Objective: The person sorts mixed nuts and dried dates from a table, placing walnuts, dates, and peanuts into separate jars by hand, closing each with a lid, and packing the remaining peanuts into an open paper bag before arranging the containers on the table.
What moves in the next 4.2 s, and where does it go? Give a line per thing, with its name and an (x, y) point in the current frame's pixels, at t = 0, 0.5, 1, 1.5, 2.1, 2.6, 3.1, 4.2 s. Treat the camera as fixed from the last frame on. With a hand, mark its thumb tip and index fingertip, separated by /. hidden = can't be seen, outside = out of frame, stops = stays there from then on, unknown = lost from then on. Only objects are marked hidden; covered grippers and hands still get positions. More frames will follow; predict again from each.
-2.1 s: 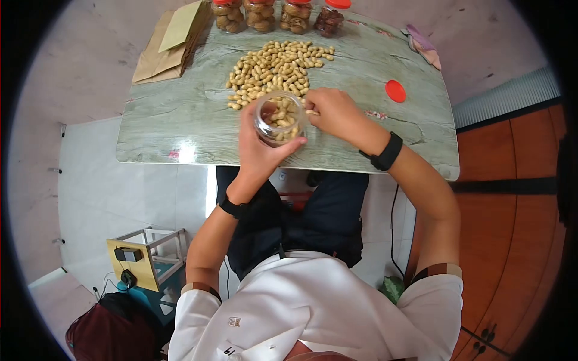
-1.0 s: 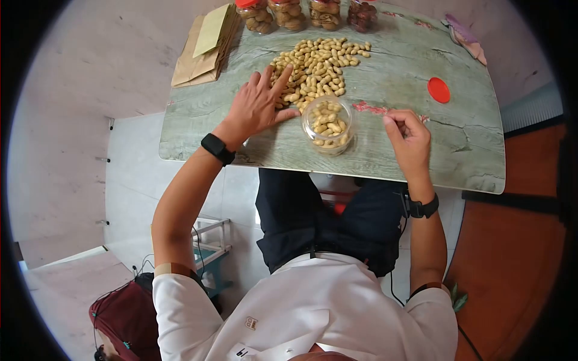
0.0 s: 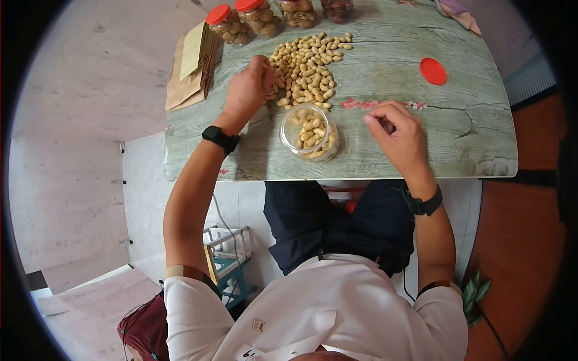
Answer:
handful of peanuts: (269, 79) (254, 68) (252, 86) (291, 104) (297, 102) hidden hidden hidden
left hand: (270, 70)/(266, 64) (246, 51)/(260, 56) (222, 39)/(248, 79) (274, 57)/(297, 98) (276, 64)/(307, 102) (325, 113)/(328, 112) (308, 109)/(334, 87) (297, 69)/(295, 52)

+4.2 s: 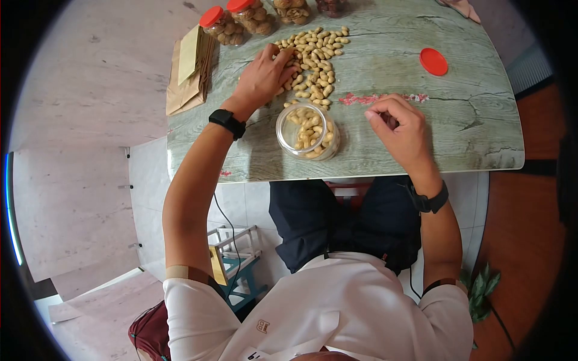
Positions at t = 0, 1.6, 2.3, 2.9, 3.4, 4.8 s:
handful of peanuts: (287, 70) (257, 66) (269, 105) hidden hidden hidden
left hand: (294, 67)/(291, 49) (241, 38)/(250, 54) (297, 76)/(300, 107) (302, 79)/(309, 97) (342, 119)/(317, 110) (285, 94)/(256, 59)

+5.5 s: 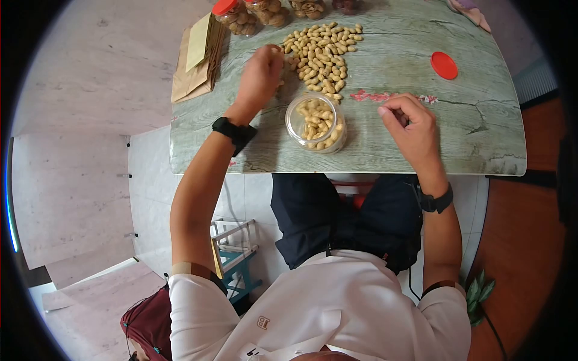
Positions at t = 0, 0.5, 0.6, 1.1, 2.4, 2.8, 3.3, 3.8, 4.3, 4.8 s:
clear plastic jar: (317, 123) (317, 123) (317, 123) (317, 123) (309, 106) (309, 98) (308, 102) (265, 123) (238, 140) (246, 135)
handful of peanuts: (282, 65) (273, 61) (271, 62) (262, 75) (290, 68) (301, 73) hidden hidden hidden hidden
handful of peanuts: hidden hidden hidden hidden hidden hidden hidden (345, 36) (325, 44) (321, 43)
left hand: (285, 60)/(280, 52) (259, 43)/(281, 47) (257, 43)/(278, 45) (245, 46)/(257, 54) (275, 33)/(295, 52) (283, 30)/(304, 52) (297, 85)/(271, 30) (293, 123)/(240, 78) (294, 138)/(225, 98) (303, 133)/(236, 90)
right hand: (382, 110)/(387, 108) (381, 109)/(386, 108) (381, 110)/(386, 108) (381, 110)/(386, 108) (305, 129)/(330, 64) (305, 124)/(330, 61) (301, 131)/(330, 60) (345, 48)/(360, 17) (313, 58)/(317, 26) (316, 48)/(317, 36)

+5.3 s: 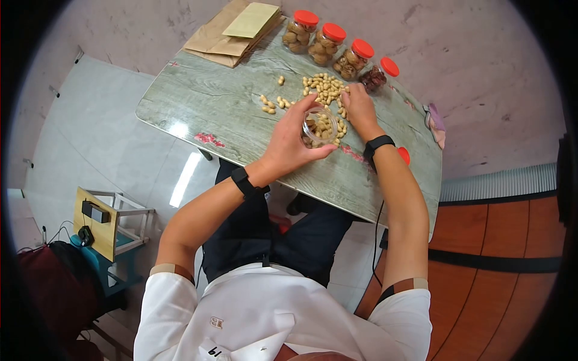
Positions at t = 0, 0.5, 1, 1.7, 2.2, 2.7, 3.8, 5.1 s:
clear plastic jar: (319, 129) (320, 129) (314, 132) (315, 132) (306, 127) (304, 127) (315, 127) (329, 117)
handful of peanuts: (346, 91) (330, 100) (317, 97) hidden hidden hidden hidden hidden
handful of peanuts: hidden hidden hidden hidden (335, 127) (331, 115) (347, 102) (337, 89)
left hand: (330, 148)/(314, 92) (333, 148)/(311, 87) (333, 148)/(310, 88) (331, 147)/(313, 93) (322, 147)/(297, 88) (320, 146)/(296, 88) (330, 145)/(309, 89) (343, 128)/(320, 71)
right hand: (342, 93)/(348, 89) (330, 108)/(331, 102) (327, 122)/(316, 110) (319, 121)/(314, 107) (336, 148)/(343, 107) (319, 132)/(322, 108) (341, 104)/(341, 96) (322, 89)/(329, 87)

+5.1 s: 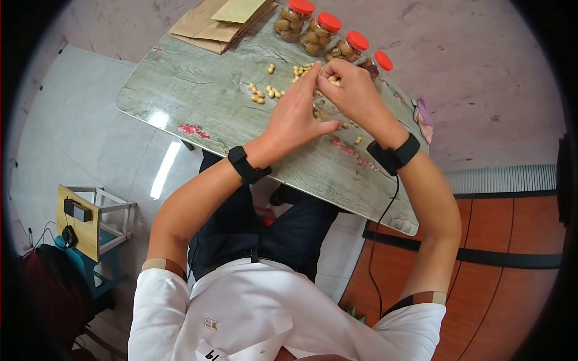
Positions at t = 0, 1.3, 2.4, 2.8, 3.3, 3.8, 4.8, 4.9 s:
clear plastic jar: (323, 110) (312, 119) (312, 119) (312, 119) (312, 120) (332, 105) stops
handful of peanuts: hidden (339, 101) (326, 93) (326, 92) (333, 96) (354, 78) (335, 87) (338, 84)
left hand: (337, 122)/(316, 61) (325, 139)/(306, 78) (324, 138)/(311, 87) (325, 139)/(313, 89) (325, 138)/(314, 90) (342, 117)/(321, 61) (339, 118)/(325, 68) (339, 121)/(327, 70)
right hand: (317, 80)/(325, 78) (323, 119)/(351, 92) (321, 101)/(326, 94) (323, 100)/(328, 91) (327, 95)/(332, 88) (349, 61)/(348, 61) (344, 73)/(336, 73) (345, 74)/(334, 74)

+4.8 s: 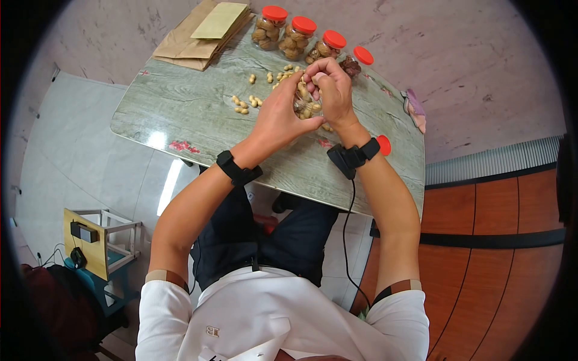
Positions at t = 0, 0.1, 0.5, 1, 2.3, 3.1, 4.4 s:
clear plastic jar: (308, 103) (307, 104) (299, 114) (292, 121) (294, 125) (292, 129) (313, 144)
red jar lid: (384, 145) (384, 145) (384, 145) (384, 145) (384, 145) (384, 145) (341, 132)
handful of peanuts: hidden hidden (329, 119) hidden (325, 106) (300, 121) hidden
left hand: (320, 118)/(300, 71) (319, 121)/(301, 73) (314, 131)/(291, 77) (299, 148)/(288, 91) (299, 148)/(288, 98) (301, 146)/(291, 99) (319, 168)/(307, 110)
right hand: (318, 73)/(310, 74) (318, 74)/(308, 76) (335, 78)/(320, 76) (316, 121)/(332, 103) (317, 105)/(326, 105) (296, 126)/(298, 117) (339, 149)/(352, 130)

